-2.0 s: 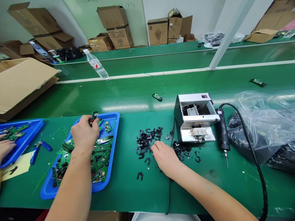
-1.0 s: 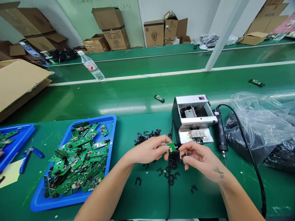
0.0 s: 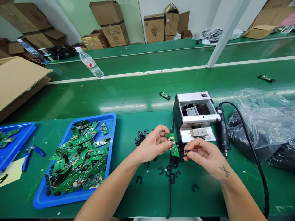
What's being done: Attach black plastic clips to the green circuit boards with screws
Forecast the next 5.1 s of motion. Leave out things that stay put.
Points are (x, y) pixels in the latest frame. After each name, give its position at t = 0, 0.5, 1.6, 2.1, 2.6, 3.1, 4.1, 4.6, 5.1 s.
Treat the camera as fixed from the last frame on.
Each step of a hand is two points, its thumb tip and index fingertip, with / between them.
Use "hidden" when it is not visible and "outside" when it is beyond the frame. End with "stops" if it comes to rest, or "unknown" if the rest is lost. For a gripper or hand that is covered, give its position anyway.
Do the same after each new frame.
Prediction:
green circuit board: (173, 145) (173, 146) (175, 144) (180, 145) (180, 145) (180, 145) (182, 138) (180, 139) (178, 139)
black electric screwdriver: (223, 130) (223, 130) (223, 130) (223, 130) (223, 130) (223, 130) (222, 119) (275, 135) outside
black plastic clip: (185, 153) (182, 150) (182, 147) (183, 148) (182, 148) (182, 147) hidden hidden hidden
left hand: (174, 142)/(168, 136) (175, 149)/(172, 148) (178, 145)/(175, 146) (177, 144)/(176, 147) (176, 142)/(175, 147) (176, 146)/(175, 152) (173, 145)/(181, 144) unknown
right hand: (188, 152)/(188, 152) (184, 150)/(185, 151) (188, 147)/(187, 147) (190, 147)/(189, 149) (189, 148)/(188, 150) (187, 147)/(187, 149) (215, 118)/(219, 116) outside/(255, 109) unknown

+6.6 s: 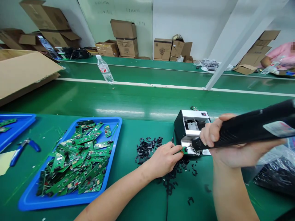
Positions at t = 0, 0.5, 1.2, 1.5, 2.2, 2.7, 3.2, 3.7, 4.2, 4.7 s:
green circuit board: (185, 151) (186, 151) (186, 151) (186, 151) (185, 151) (186, 151) (186, 151) (183, 150) (173, 148) (168, 144)
black electric screwdriver: (249, 128) (237, 126) (235, 130) (232, 130) (259, 140) (260, 149) (239, 139) (227, 142) (241, 138) (213, 148)
left hand: (177, 156)/(180, 157) (178, 157)/(181, 157) (177, 157)/(181, 157) (178, 157)/(180, 157) (177, 156)/(180, 157) (177, 157)/(180, 157) (179, 157)/(181, 157) (175, 154)/(181, 157) (178, 149)/(174, 147) (177, 147)/(171, 147)
right hand: outside/(223, 119) (271, 136)/(210, 119) (270, 144)/(208, 125) (263, 148)/(203, 130) outside/(229, 132) outside/(232, 137) (286, 163)/(213, 131) (253, 159)/(200, 135) (264, 133)/(234, 129) (210, 140)/(214, 138)

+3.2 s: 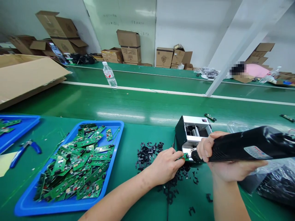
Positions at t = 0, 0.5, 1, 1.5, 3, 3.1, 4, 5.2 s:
green circuit board: (187, 157) (184, 156) (175, 154) (169, 150) (184, 171) (183, 167) (181, 165) (184, 159)
black electric screwdriver: (240, 146) (227, 148) (242, 145) (215, 156) (218, 156) stops
black plastic clip: hidden hidden hidden hidden hidden (202, 184) (188, 169) (186, 161)
left hand: (180, 163)/(182, 163) (176, 160)/(182, 163) (179, 155)/(175, 153) (179, 152)/(173, 152) (183, 172)/(185, 169) (182, 169)/(183, 167) (179, 165)/(180, 166) (181, 157)/(184, 162)
right hand: (285, 170)/(214, 137) (254, 166)/(201, 141) (264, 141)/(235, 136) (211, 146)/(215, 144) unknown

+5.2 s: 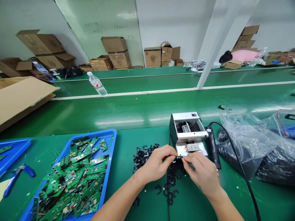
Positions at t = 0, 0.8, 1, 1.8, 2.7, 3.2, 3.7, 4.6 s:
black electric screwdriver: (213, 148) (210, 137) (213, 144) (246, 143) (225, 135) (217, 130) (219, 132) (237, 147)
right hand: (186, 160)/(185, 163) (204, 139)/(209, 138) (207, 136)/(207, 134) (291, 164)/(214, 141) (273, 142)/(200, 135) (268, 142)/(189, 135) (275, 149)/(191, 135) outside/(211, 143)

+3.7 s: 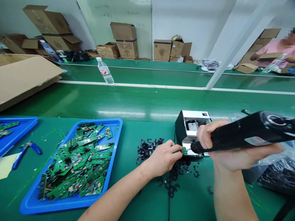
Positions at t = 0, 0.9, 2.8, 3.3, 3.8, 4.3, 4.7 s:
green circuit board: (185, 151) (185, 152) (166, 131) (147, 113) (152, 113) stops
green circuit board: hidden hidden hidden hidden hidden (135, 129) (162, 133)
black electric screwdriver: (240, 134) (255, 151) hidden hidden (219, 148) stops
left hand: (177, 156)/(179, 158) (176, 156)/(179, 157) (169, 131)/(169, 130) (141, 120)/(145, 112) (98, 137)/(93, 133) (134, 130)/(133, 128) (163, 134)/(163, 130)
right hand: outside/(210, 133) outside/(231, 143) unknown

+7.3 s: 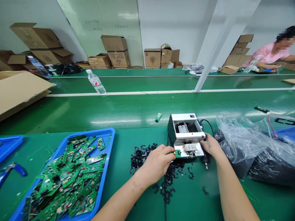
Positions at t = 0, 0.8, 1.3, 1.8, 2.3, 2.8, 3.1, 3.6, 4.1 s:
black electric screwdriver: (205, 147) (242, 145) (230, 145) (218, 127) (211, 126) (210, 125) (209, 124) (202, 129) (205, 130)
right hand: (199, 133)/(200, 132) outside/(212, 139) (285, 169)/(203, 143) (276, 136)/(195, 130) (251, 128)/(188, 129) (251, 128)/(189, 129) (247, 127)/(188, 129) (239, 137)/(182, 133) (240, 139)/(184, 135)

